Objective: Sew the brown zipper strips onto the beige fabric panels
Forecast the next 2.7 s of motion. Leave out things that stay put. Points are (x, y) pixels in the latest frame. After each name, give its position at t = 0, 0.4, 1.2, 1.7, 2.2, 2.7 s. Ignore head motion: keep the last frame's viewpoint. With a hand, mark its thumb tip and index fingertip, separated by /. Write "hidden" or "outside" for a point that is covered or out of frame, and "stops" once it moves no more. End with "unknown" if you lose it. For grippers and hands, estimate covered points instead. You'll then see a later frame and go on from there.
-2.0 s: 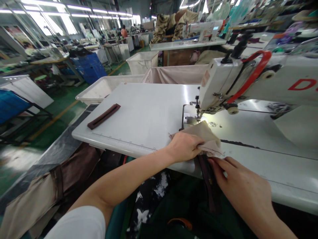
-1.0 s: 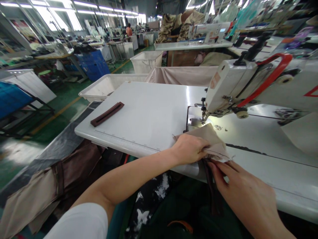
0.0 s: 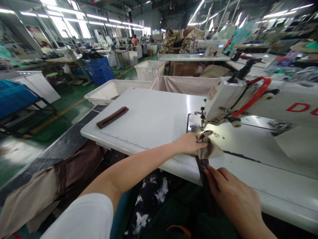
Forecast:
small metal thread snips: (207, 169) (218, 172) (220, 175) (218, 173) (214, 171) (213, 171)
right hand: (208, 173)/(209, 168) (212, 167)/(213, 162) (211, 166)/(212, 162) (211, 167)/(213, 164) (207, 166)/(209, 162) (206, 166)/(209, 161)

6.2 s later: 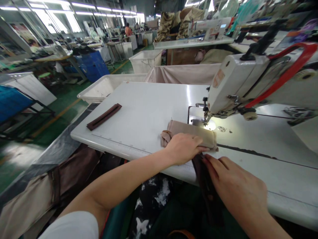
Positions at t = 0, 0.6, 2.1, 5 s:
beige fabric panel with brown zipper strip: (198, 139) (199, 139) (199, 139) (191, 156)
small metal thread snips: (205, 159) (204, 160) (205, 166) hidden
left hand: (208, 149)/(197, 147) (206, 147)/(196, 147) (207, 144)/(196, 147) (191, 165)/(186, 157)
right hand: (208, 161)/(209, 157) (207, 161)/(207, 156) (200, 162)/(206, 161) unknown

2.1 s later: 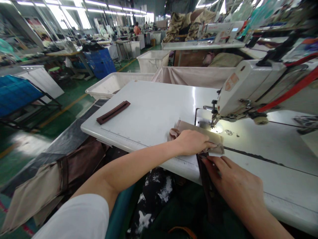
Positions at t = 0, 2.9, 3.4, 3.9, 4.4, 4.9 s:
beige fabric panel with brown zipper strip: (206, 139) (198, 155) (193, 150) stops
small metal thread snips: (212, 165) hidden (213, 154) (206, 151) stops
left hand: (215, 145)/(203, 147) (197, 163)/(193, 155) (201, 146)/(194, 148) stops

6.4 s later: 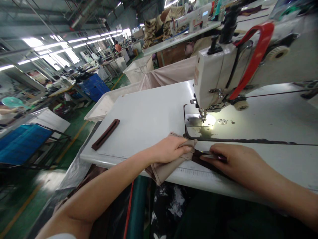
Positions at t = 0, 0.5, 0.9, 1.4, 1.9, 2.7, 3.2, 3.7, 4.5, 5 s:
small metal thread snips: (212, 155) (200, 151) (200, 151) (199, 152) (199, 152) (213, 155) (214, 153) (202, 144) (197, 148) (196, 148)
right hand: (202, 155)/(216, 160) (205, 157)/(204, 150) (206, 155)/(204, 150) (208, 153)/(208, 156) (202, 155)/(207, 155) (201, 155)/(217, 165) (201, 154)/(214, 164) (201, 151)/(203, 142) (206, 152)/(198, 147) (212, 151)/(201, 150)

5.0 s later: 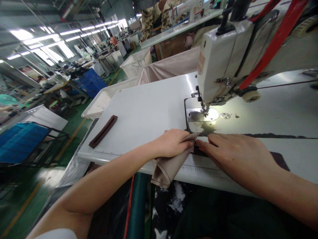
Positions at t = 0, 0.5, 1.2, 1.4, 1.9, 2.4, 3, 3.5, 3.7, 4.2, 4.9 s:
beige fabric panel with brown zipper strip: (186, 153) (189, 150) (191, 146) (189, 146) (188, 147) (187, 148) (187, 148) (186, 154) (188, 168) (194, 186) (216, 213)
small metal thread snips: (198, 144) (210, 147) (210, 147) (208, 146) (199, 152) (195, 152) (196, 152) (202, 152) (213, 184) (239, 233) (271, 220)
left hand: (192, 143)/(190, 148) (193, 145)/(189, 150) (189, 148)/(189, 151) (187, 150)/(187, 154) (190, 152)/(186, 154) (189, 153)/(183, 154) (189, 153)/(185, 155) (191, 158)/(185, 159) (193, 172)/(188, 172) (205, 203)/(193, 182) (237, 225)/(219, 208)
right hand: (215, 147)/(203, 146) (201, 151)/(216, 159) (204, 148)/(211, 151) (205, 152)/(204, 139) (204, 159)/(199, 147) (202, 158)/(199, 151) (201, 154)/(198, 152) (208, 156)/(204, 144) (228, 174)/(203, 168) (248, 208)/(214, 194) (240, 213)/(244, 226)

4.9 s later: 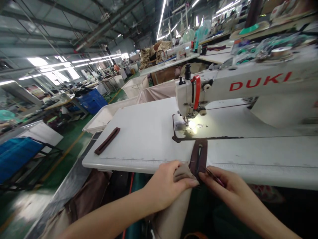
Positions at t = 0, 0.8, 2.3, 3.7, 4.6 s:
beige fabric panel with brown zipper strip: (188, 181) (199, 195) (198, 190) (200, 191) (203, 190)
small metal thread snips: (215, 178) (210, 189) (209, 187) (209, 188) (235, 192)
left hand: (197, 182)/(190, 178) (197, 183)/(192, 195) (198, 180)/(189, 192) (200, 181)/(193, 194) (207, 196)/(198, 184)
right hand: (199, 176)/(205, 188) (221, 196)/(209, 182) (217, 191)/(208, 178) (222, 196)/(209, 180) (215, 183)/(218, 194)

